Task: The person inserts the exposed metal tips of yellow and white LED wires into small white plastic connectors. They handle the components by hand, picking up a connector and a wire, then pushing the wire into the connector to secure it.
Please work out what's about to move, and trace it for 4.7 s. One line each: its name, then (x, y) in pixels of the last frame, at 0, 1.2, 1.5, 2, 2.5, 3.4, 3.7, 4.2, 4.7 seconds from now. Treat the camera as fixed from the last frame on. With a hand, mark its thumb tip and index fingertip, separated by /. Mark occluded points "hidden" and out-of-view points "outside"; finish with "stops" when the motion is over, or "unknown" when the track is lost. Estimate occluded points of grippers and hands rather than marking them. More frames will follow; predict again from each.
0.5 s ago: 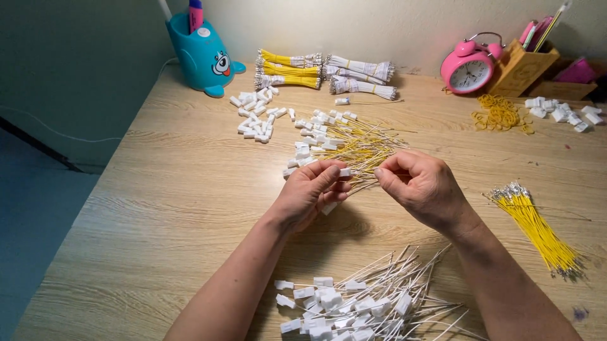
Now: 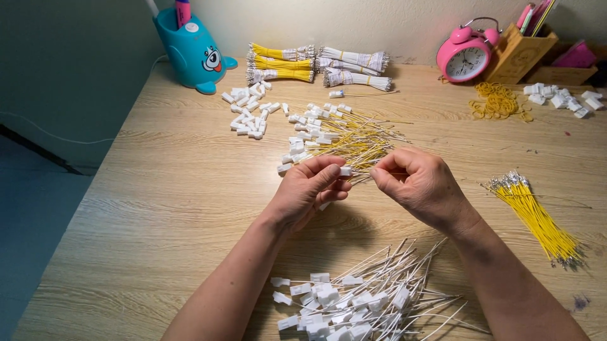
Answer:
left hand: (337, 166)/(344, 161) (344, 173)/(350, 169) (347, 174)/(353, 172) (345, 176)/(350, 172) (347, 175)/(352, 170) (325, 161)/(323, 160) (321, 175)/(328, 168) (308, 220)/(316, 211) (313, 222)/(314, 213)
right hand: (376, 173)/(377, 176) (373, 178)/(376, 183) (373, 176)/(375, 180) (368, 179)/(371, 184) (369, 178)/(371, 184) (427, 184)/(423, 175) (536, 202)/(547, 199) (532, 199)/(534, 200) (518, 199)/(529, 206)

